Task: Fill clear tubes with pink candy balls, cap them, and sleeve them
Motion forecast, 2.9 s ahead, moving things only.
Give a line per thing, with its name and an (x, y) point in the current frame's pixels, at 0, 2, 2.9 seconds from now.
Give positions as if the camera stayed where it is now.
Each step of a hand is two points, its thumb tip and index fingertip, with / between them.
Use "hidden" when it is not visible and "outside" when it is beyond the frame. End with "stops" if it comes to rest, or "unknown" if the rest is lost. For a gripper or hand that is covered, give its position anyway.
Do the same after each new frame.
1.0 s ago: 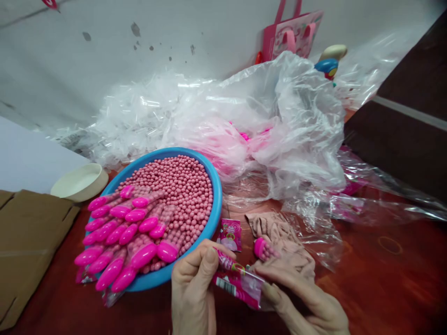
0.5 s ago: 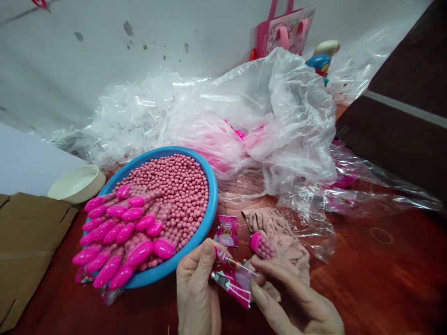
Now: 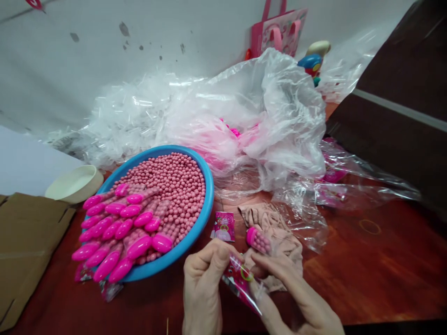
pink printed sleeve: (241, 279) (247, 270) (238, 251)
candy tube with pink cap: (259, 241) (279, 287) (272, 278)
left hand: (227, 242)/(238, 263) (232, 239)/(241, 255) (254, 256)/(226, 228)

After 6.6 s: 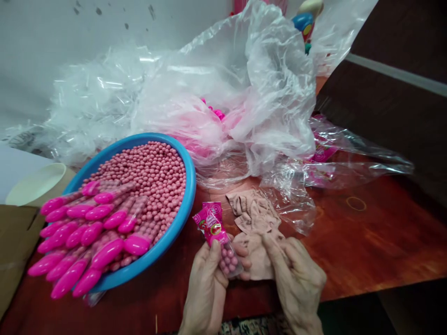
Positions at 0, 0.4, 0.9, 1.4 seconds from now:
pink printed sleeve: (212, 224) (211, 223) (206, 226) (212, 238)
candy tube with pink cap: (228, 258) (227, 257) (230, 252) (236, 267)
beige cloth: (258, 233) (249, 220) (253, 227) (253, 227)
left hand: (219, 237)/(231, 240) (220, 238)/(232, 243) (214, 234)/(226, 228) (230, 247)/(237, 242)
right hand: (270, 242)/(273, 260) (245, 212)/(246, 215) (231, 263)/(229, 252) (237, 277)/(234, 261)

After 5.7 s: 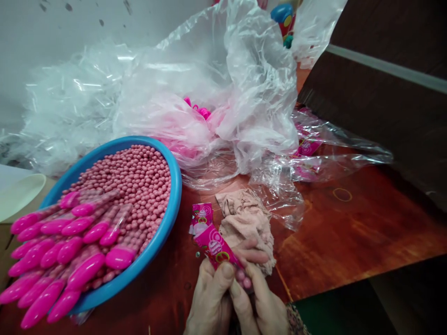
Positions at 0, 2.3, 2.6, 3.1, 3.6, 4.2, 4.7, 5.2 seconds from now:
pink printed sleeve: (215, 248) (30, 299) stops
candy tube with pink cap: (237, 273) hidden hidden (32, 297) stops
beige cloth: (247, 228) (237, 231) (240, 233) (247, 236) stops
pink printed sleeve: hidden hidden hidden (170, 244) (181, 234) (189, 227) (188, 227) (185, 241)
right hand: (236, 272)/(231, 254) (233, 260)/(231, 254) (242, 261)/(235, 261) (191, 232)/(185, 232) (198, 221)/(194, 214) (201, 214)/(196, 212) (204, 214)/(196, 213) (208, 218)/(204, 220)

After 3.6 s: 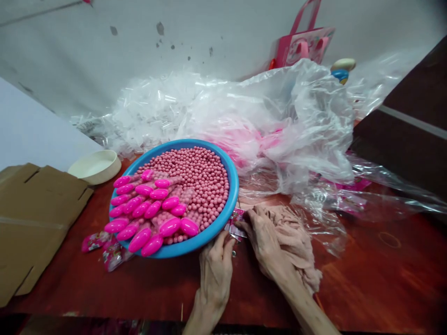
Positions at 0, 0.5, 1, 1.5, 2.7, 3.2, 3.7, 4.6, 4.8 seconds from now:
pink printed sleeve: (237, 224) (241, 222) (240, 222) (246, 229) hidden (253, 254) (260, 256) (276, 259) (262, 250)
left hand: (228, 239)/(232, 231) (236, 232)/(233, 221) (235, 229)/(237, 220) (234, 231)/(233, 224) unknown
right hand: (244, 221)/(239, 215) (244, 216)/(238, 214) (247, 218)/(237, 215) (259, 219)/(252, 221) (249, 245)/(239, 261) (236, 239)/(239, 247) (242, 236)/(239, 252) (260, 222)/(263, 248) (263, 229)/(258, 245)

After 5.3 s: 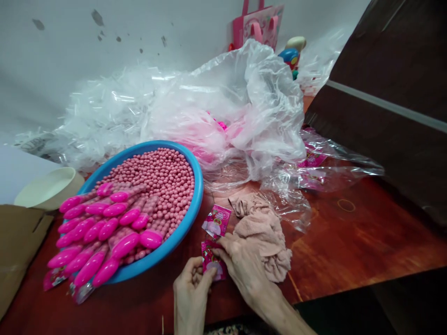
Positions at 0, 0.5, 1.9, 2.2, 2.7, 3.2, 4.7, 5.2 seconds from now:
pink printed sleeve: (213, 260) (212, 262) (217, 268) stops
pink printed sleeve: (217, 221) (217, 221) (217, 226) (220, 235) (216, 230) (214, 219) (220, 247) (236, 235)
left hand: (215, 262)/(208, 265) (207, 257)/(200, 265) (198, 232)/(198, 227) (217, 230)/(215, 230) (216, 225)/(212, 223) (208, 229)/(203, 218) (219, 218)/(222, 213) (215, 212)/(226, 220)
right hand: (216, 244)/(216, 250) (221, 237)/(216, 242) unknown

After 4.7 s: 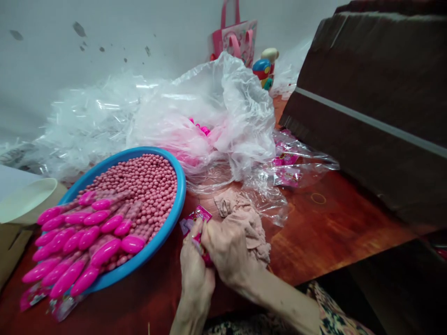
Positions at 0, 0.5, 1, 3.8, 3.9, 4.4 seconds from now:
beige cloth: (244, 227) (244, 227) (244, 227) (244, 227) (239, 232) (265, 219)
pink printed sleeve: (202, 245) (215, 232) (199, 245) (218, 238) (204, 230) (210, 222)
right hand: (191, 238)/(193, 228) (226, 211)/(224, 234) (185, 253)/(193, 250) (216, 200)/(217, 221) (224, 212)/(222, 218) (229, 216)/(223, 213)

